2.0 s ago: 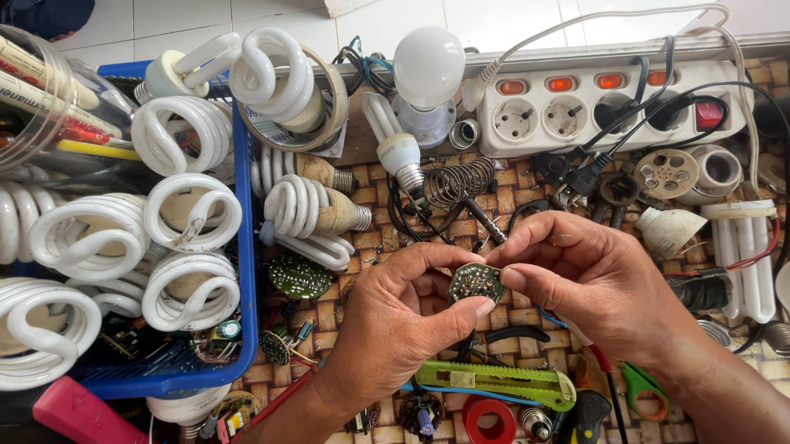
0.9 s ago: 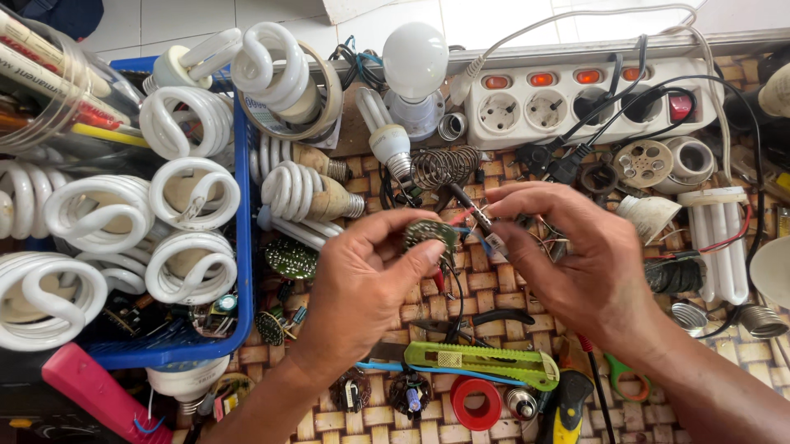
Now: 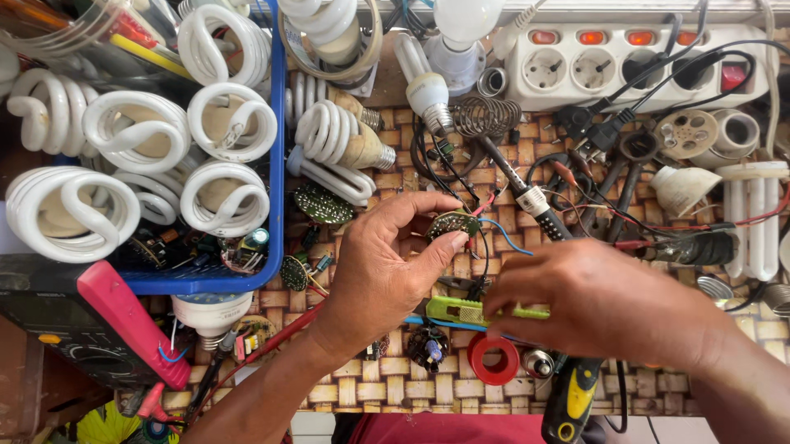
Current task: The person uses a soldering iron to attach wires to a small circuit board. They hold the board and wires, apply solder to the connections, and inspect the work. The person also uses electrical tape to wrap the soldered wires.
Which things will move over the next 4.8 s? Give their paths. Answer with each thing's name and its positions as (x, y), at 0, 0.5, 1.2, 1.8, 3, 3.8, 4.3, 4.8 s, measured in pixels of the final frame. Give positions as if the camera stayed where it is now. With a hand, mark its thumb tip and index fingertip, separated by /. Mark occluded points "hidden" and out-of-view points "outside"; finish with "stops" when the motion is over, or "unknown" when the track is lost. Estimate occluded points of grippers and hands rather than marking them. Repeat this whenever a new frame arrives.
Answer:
small round green circuit board with red and blue wires: (454, 226) (438, 207) (434, 207) (448, 218) (433, 212) (436, 213) (421, 205) (421, 203)
red solder spool: (494, 358) (492, 353) (450, 248) stops
lime green utility knife: (481, 312) (481, 312) (481, 312) (481, 312) (481, 312) (481, 312) (449, 281) (446, 281)
blue toothbrush: (454, 324) (454, 324) (454, 324) (434, 308) (467, 289) stops
left hand: (461, 238)/(459, 211) (454, 226)/(452, 194) (442, 217)/(434, 188) (455, 231)/(453, 203) (445, 221)/(437, 195) (447, 224)/(438, 198) (434, 212)/(426, 188) (433, 210)/(424, 188)
right hand: (487, 314)/(484, 307) (490, 342)/(492, 336) (493, 281)/(482, 260) (465, 322)/(474, 325) (466, 332)/(474, 291) (492, 256)/(488, 245) (490, 305)/(466, 287) (475, 316)/(451, 288)

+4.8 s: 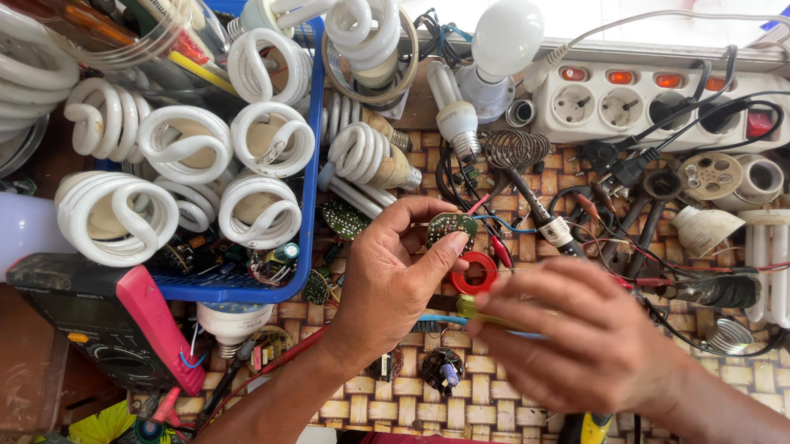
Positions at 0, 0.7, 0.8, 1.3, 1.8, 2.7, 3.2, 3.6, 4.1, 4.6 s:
small round green circuit board with red and blue wires: (452, 229) (464, 241) (464, 243) (475, 250) (463, 248) (470, 254) (466, 249) (474, 249) (481, 271) (489, 274)
lime green utility knife: (481, 312) (522, 326) stops
left hand: (464, 237)/(456, 214) (474, 250)/(466, 225) (477, 252)/(467, 225) (481, 262)/(475, 228) (478, 256)/(466, 227) (482, 259)/(471, 234) (478, 256)/(467, 233) (481, 258)/(468, 230) (482, 272)/(482, 253) (491, 280)/(494, 262)
right hand: (504, 347)/(480, 317) (520, 282)/(525, 269) (512, 273)/(520, 269) (500, 272)/(497, 293) (482, 295)/(481, 277) (478, 292)/(477, 307) (490, 286)/(496, 288) (516, 271)/(518, 264) (517, 274)/(517, 266) (531, 273)/(528, 263)

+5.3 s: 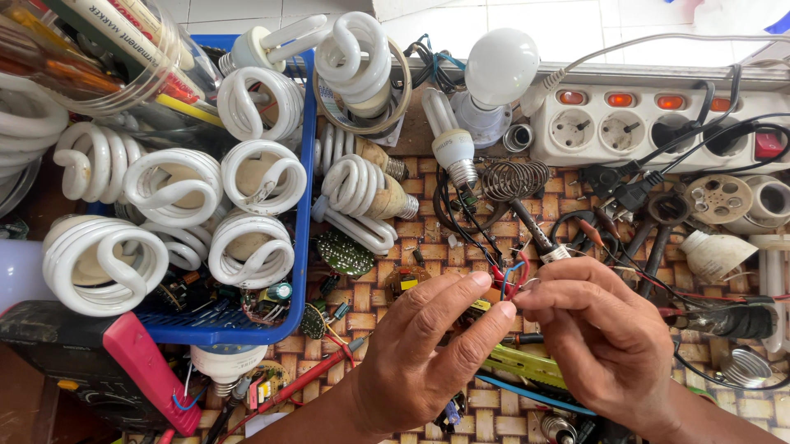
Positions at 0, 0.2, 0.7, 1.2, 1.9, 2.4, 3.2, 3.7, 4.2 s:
small round green circuit board with red and blue wires: (481, 311) (489, 309) (508, 318) (499, 315) (505, 315) (505, 319) (499, 304) (499, 305) (495, 311)
left hand: (479, 343)/(509, 309) (494, 331)/(511, 303) (498, 356)/(511, 324) (489, 349)/(502, 329) (483, 358)/(503, 329) (492, 323)/(508, 294) (507, 320)/(508, 294) (506, 322)/(507, 285) (512, 326)/(501, 295)
right hand: (548, 301)/(522, 303) (530, 319)/(527, 302) (519, 335)/(521, 313) (520, 335)/(525, 312) (527, 342)/(526, 320) (524, 332)/(520, 301) (526, 300)/(515, 297) (528, 293)/(515, 299) (520, 307)/(514, 310)

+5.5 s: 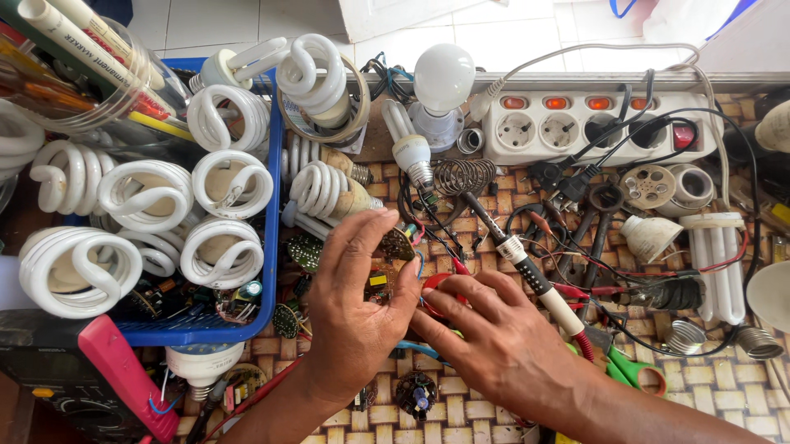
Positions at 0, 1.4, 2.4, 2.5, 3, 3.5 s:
small round green circuit board with red and blue wires: (395, 247) (394, 240) (368, 227) (369, 229) stops
soldering iron: (513, 250) (512, 250) (531, 242) stops
left hand: (407, 254)/(389, 215) (404, 253)/(391, 214) (378, 235)/(358, 202) (380, 236)/(358, 203) (390, 237)/(365, 206) (390, 237)/(365, 208)
right hand: (433, 331)/(411, 307) (514, 279)/(554, 276) (520, 260)/(551, 230) stops

